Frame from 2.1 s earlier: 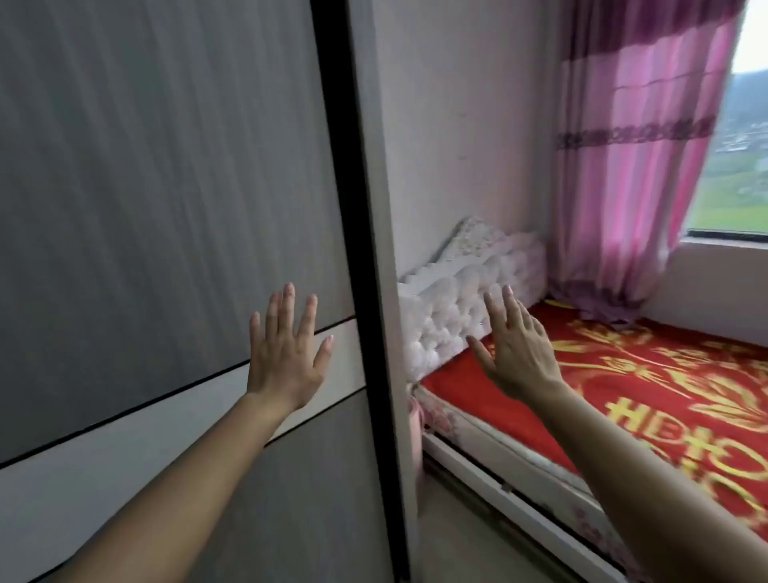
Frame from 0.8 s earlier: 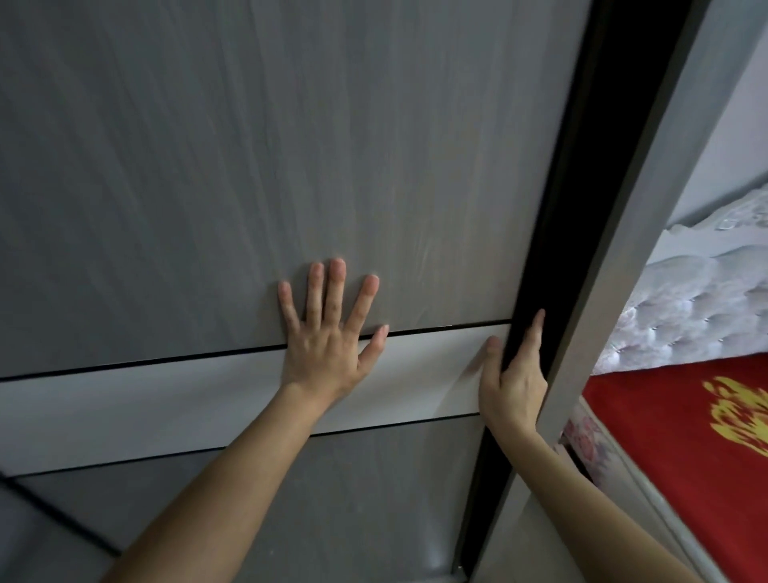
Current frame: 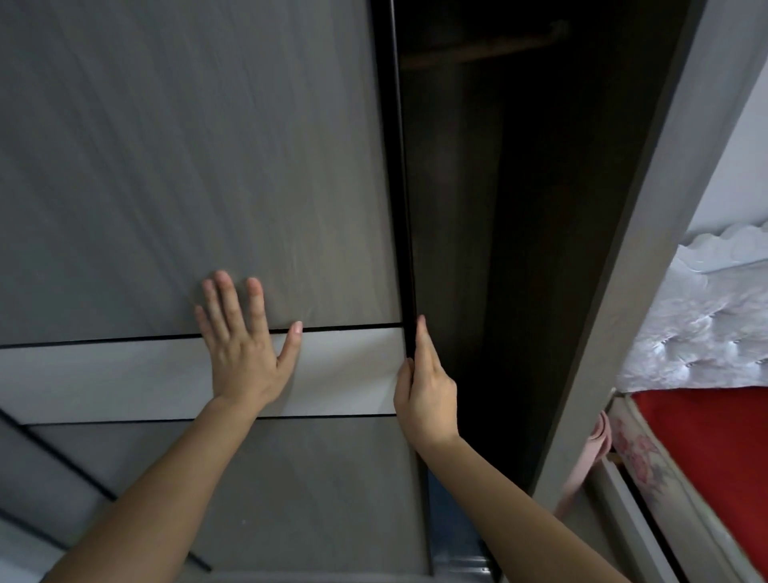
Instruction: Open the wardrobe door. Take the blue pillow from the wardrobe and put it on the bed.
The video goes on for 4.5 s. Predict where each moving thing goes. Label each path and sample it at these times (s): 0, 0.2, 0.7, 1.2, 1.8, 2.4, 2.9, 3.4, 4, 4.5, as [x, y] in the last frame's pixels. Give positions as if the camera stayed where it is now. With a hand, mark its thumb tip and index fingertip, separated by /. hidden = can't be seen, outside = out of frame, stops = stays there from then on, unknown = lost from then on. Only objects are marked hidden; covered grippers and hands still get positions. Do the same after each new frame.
gray sliding wardrobe door: [192, 276] [139, 284] [6, 312] outside [268, 517] stops
plain blue pillow: [456, 529] [456, 529] [456, 529] [456, 529] [456, 529] [456, 529] [456, 529] [456, 529] [384, 451] [385, 447]
left hand: [294, 323]/[247, 278] [258, 327]/[209, 282] [146, 340]/[104, 295] [73, 360]/[70, 325] [24, 357]/[40, 351] [323, 398]/[331, 375] [371, 437]/[372, 413] [368, 521]/[374, 484] [371, 509]/[372, 466] [361, 456]/[371, 433]
right hand: [411, 363]/[424, 318] [372, 367]/[386, 321] [265, 382]/[267, 327] [175, 396]/[154, 338] [152, 395]/[143, 360] [397, 420]/[401, 393] [421, 452]/[426, 430] [400, 527]/[407, 492] [408, 488]/[405, 472] [400, 463]/[406, 442]

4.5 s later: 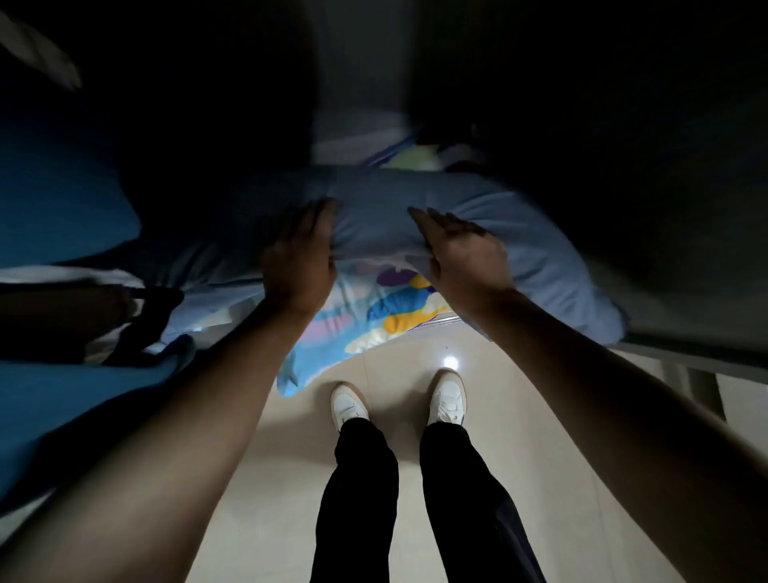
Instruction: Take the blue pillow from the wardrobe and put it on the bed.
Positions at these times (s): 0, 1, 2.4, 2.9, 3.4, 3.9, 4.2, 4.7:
plain blue pillow: [372, 234] [491, 427] outside hidden outside outside outside outside
left hand: [319, 260]/[327, 204] outside unknown
right hand: [412, 263]/[416, 210] outside unknown

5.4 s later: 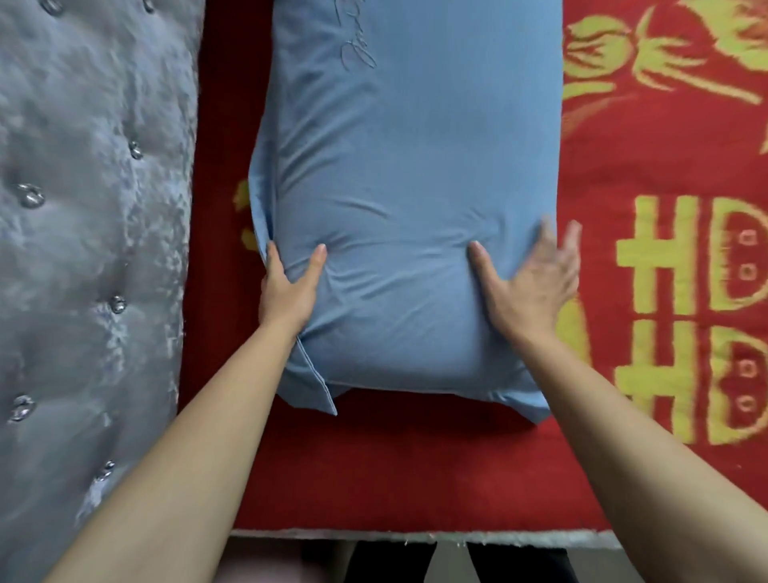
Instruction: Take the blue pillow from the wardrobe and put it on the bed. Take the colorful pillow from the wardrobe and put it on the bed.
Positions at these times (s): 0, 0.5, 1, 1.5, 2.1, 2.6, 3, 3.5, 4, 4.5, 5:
plain blue pillow: [414, 168] [380, 133] [341, 165] [362, 166] stops
left hand: [322, 247]/[274, 241] [200, 137]/[204, 152] [271, 253]/[231, 230] [241, 224]/[180, 180] unknown
right hand: [470, 251]/[541, 222] [492, 151]/[564, 161] [407, 247]/[450, 207] [434, 225]/[491, 145] unknown

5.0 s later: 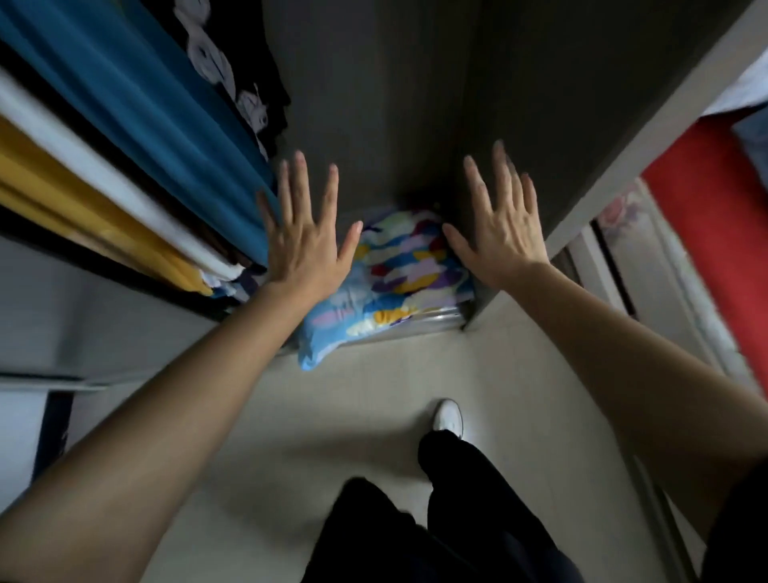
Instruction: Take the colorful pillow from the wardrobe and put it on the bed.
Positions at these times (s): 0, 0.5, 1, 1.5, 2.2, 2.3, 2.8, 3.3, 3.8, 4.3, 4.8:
colorful patterned pillow: [378, 279] [378, 279] [378, 299] [365, 291] [384, 344] [389, 347] [431, 351] outside outside outside outside
left hand: [358, 222]/[328, 167] [365, 290]/[351, 268] [370, 335]/[361, 309] [344, 314]/[346, 304] [355, 348]/[365, 330] [357, 353]/[365, 333] [396, 363]/[396, 337] outside outside outside outside
right hand: [449, 225]/[474, 158] [413, 288]/[422, 255] [404, 322]/[402, 296] [390, 308]/[391, 283] [409, 345]/[399, 325] [411, 344]/[401, 321] [447, 374]/[458, 342] outside outside outside outside

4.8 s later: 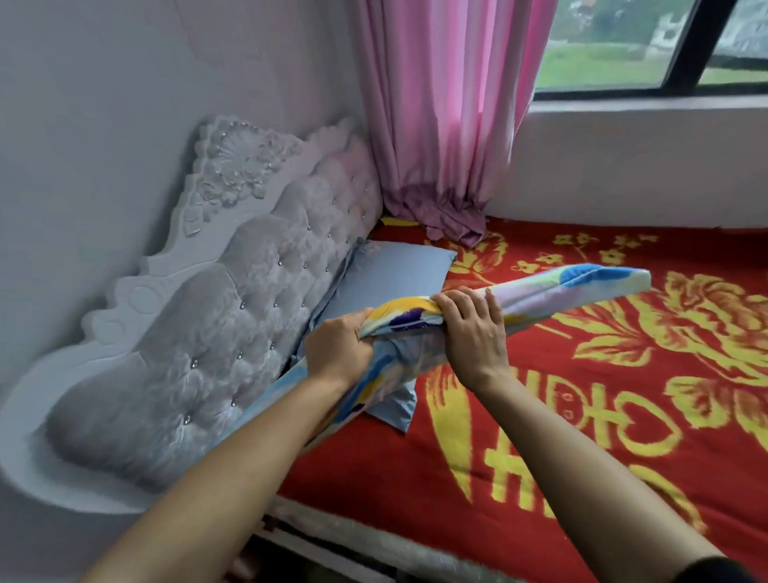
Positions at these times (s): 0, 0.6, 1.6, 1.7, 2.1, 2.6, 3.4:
colorful patterned pillow: [402, 343] [384, 280] [382, 312] [382, 313] [378, 305] [366, 299] [366, 294]
left hand: [366, 336]/[376, 309] [366, 252]/[367, 247] [355, 324]/[343, 316] [353, 324]/[341, 316] [335, 298]/[334, 304] [324, 309]/[316, 304] [342, 324]/[337, 314]
right hand: [447, 323]/[440, 299] [424, 283]/[458, 286] [368, 332]/[382, 324] [389, 329]/[408, 322] [411, 313]/[439, 331] [387, 321]/[414, 314] [381, 337]/[397, 326]

